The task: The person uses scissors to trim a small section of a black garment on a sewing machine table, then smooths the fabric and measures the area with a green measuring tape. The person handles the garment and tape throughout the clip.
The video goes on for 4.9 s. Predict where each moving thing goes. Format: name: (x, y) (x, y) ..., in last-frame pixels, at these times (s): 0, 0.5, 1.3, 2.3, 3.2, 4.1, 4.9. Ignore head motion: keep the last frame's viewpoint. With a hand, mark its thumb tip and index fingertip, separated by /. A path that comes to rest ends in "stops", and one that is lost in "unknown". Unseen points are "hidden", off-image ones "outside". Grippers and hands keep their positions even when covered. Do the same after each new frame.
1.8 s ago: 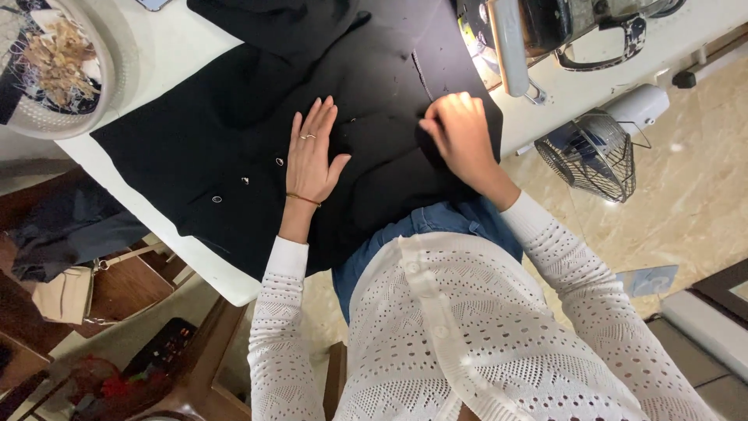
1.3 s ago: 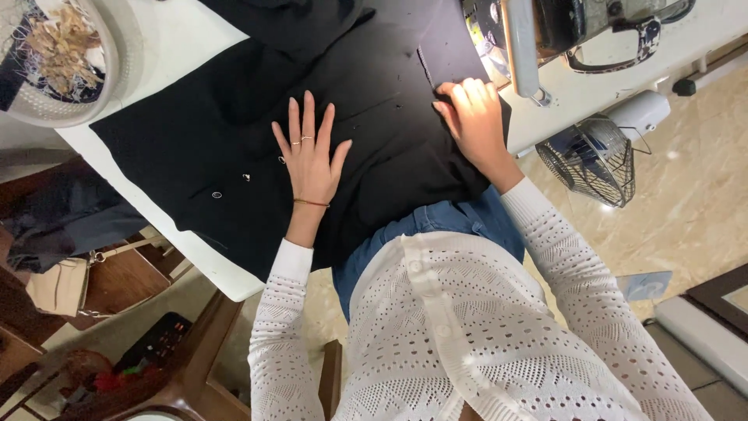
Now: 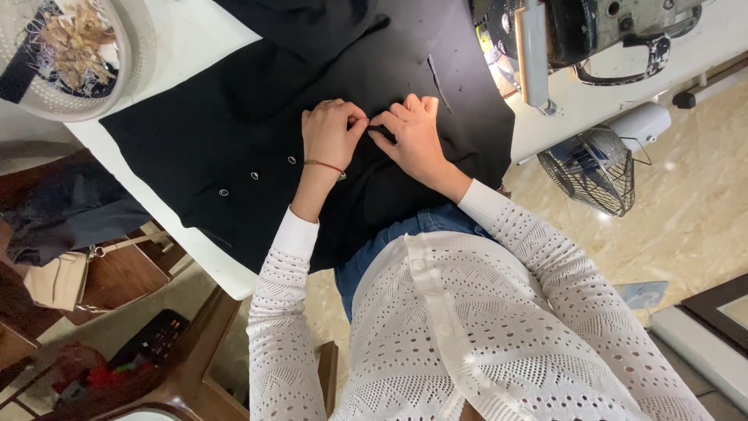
black buttoned garment: (337, 112) (338, 113) (339, 115) (335, 113) (346, 106) (366, 97) (364, 100)
left hand: (362, 122)/(361, 125) (357, 122)/(358, 132) (358, 123)/(359, 120) (359, 118)/(353, 121) (398, 115)/(387, 65) (427, 162)/(430, 124) (430, 161)/(421, 116)
right hand: (373, 130)/(376, 126) (370, 125)/(376, 122) (368, 120)/(375, 122) (371, 119)/(372, 111) (397, 78)/(390, 38) (462, 113)/(482, 106) (479, 76)/(483, 74)

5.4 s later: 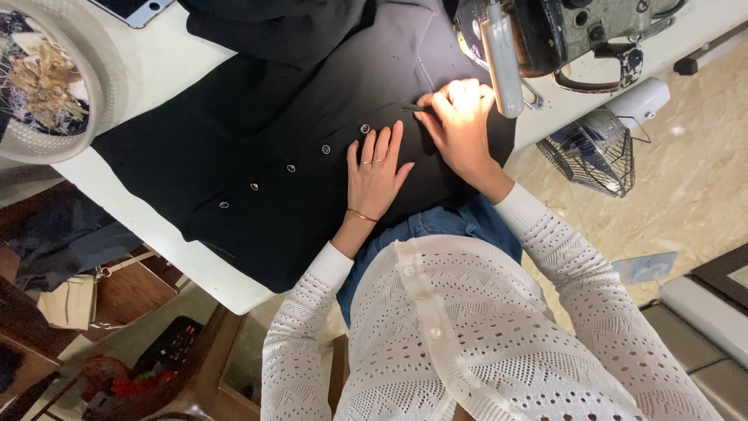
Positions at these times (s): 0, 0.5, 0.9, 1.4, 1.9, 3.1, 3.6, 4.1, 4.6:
black buttoned garment: (337, 116) (330, 116) (301, 132) (302, 132) (298, 132) (311, 120) (313, 121) (311, 120) (306, 117)
left hand: (410, 158)/(398, 125) (397, 162)/(392, 125) (367, 188)/(360, 151) (367, 186)/(358, 151) (365, 185)/(354, 150) (397, 55)/outside (394, 38)/(402, 5) (383, 77)/(376, 43) (304, 17)/(282, 6)
right hand: (420, 108)/(425, 104) (421, 100)/(432, 92) (468, 99)/(467, 90) (407, 59)/(420, 2) (356, 59)/(355, 7) (378, 130)/(390, 75) (378, 135)/(382, 85) (408, 56)/(412, 27) (378, 30)/(386, 4)

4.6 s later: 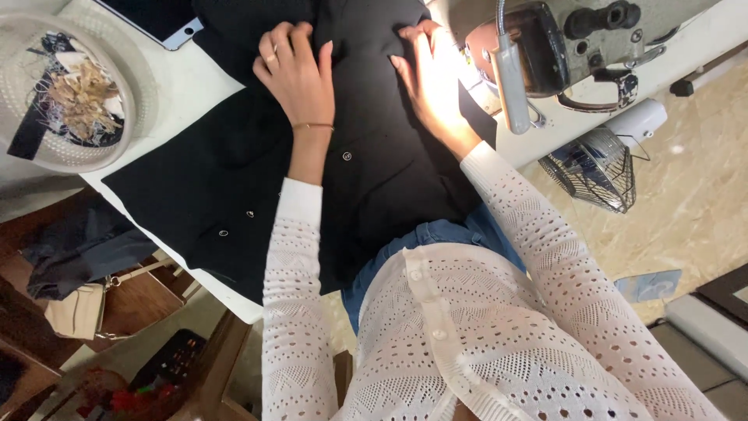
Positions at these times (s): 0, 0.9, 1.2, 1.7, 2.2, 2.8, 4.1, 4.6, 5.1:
left hand: (327, 41)/(308, 32) (386, 79)/(391, 62) (400, 109)/(390, 63) (396, 96)/(391, 58) (424, 80)/(421, 27) (429, 104)/(422, 55) (415, 129)/(409, 85) (425, 136)/(418, 92) (427, 135)/(421, 90)
right hand: (395, 54)/(403, 32) (405, 51)/(407, 13) (391, 64)/(385, 44) (384, 101)/(388, 39) (423, 172)/(426, 128) (430, 192)/(427, 154) (400, 113)/(410, 62) (421, 70)/(422, 58) (481, 97)/(479, 91)

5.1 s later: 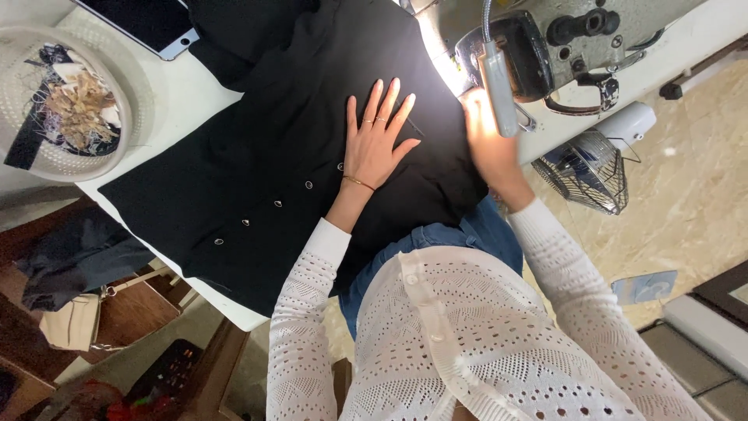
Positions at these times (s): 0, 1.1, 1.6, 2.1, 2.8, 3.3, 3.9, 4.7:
green measuring tape: hidden hidden hidden hidden hidden hidden (445, 165) (441, 207)
left hand: (419, 139)/(412, 95) (437, 148)/(435, 107) (436, 131)/(429, 95) outside (355, 9)/(348, 23) outside (427, 191)/(423, 177) (431, 188)/(434, 163)
right hand: (470, 102)/(468, 96) (459, 112)/(460, 89) (463, 121)/(474, 93) (479, 143)/(487, 121) (479, 155)/(484, 132) (476, 159)/(480, 137) (450, 194)/(431, 171) (458, 215)/(446, 217)

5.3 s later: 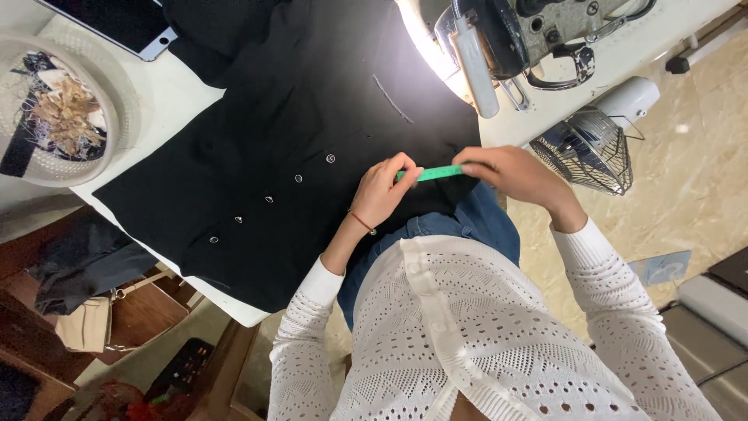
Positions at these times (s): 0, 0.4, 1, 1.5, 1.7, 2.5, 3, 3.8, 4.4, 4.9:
green measuring tape: (442, 172) (441, 140) (426, 143) (422, 137) (424, 141) (443, 127) stops
left hand: (420, 172)/(415, 175) (395, 141)/(385, 147) (393, 168)/(378, 157) (407, 180)/(381, 142) (406, 178)/(380, 142) (403, 175)/(382, 141) stops
right hand: (465, 168)/(456, 173) (460, 143)/(469, 134) (453, 144)/(453, 141) (449, 138)/(452, 139) (459, 145)/(464, 144) (479, 124)/(499, 131) (471, 116)/(494, 127) (464, 126)/(476, 115) (469, 124)/(497, 131) (472, 121)/(495, 128)

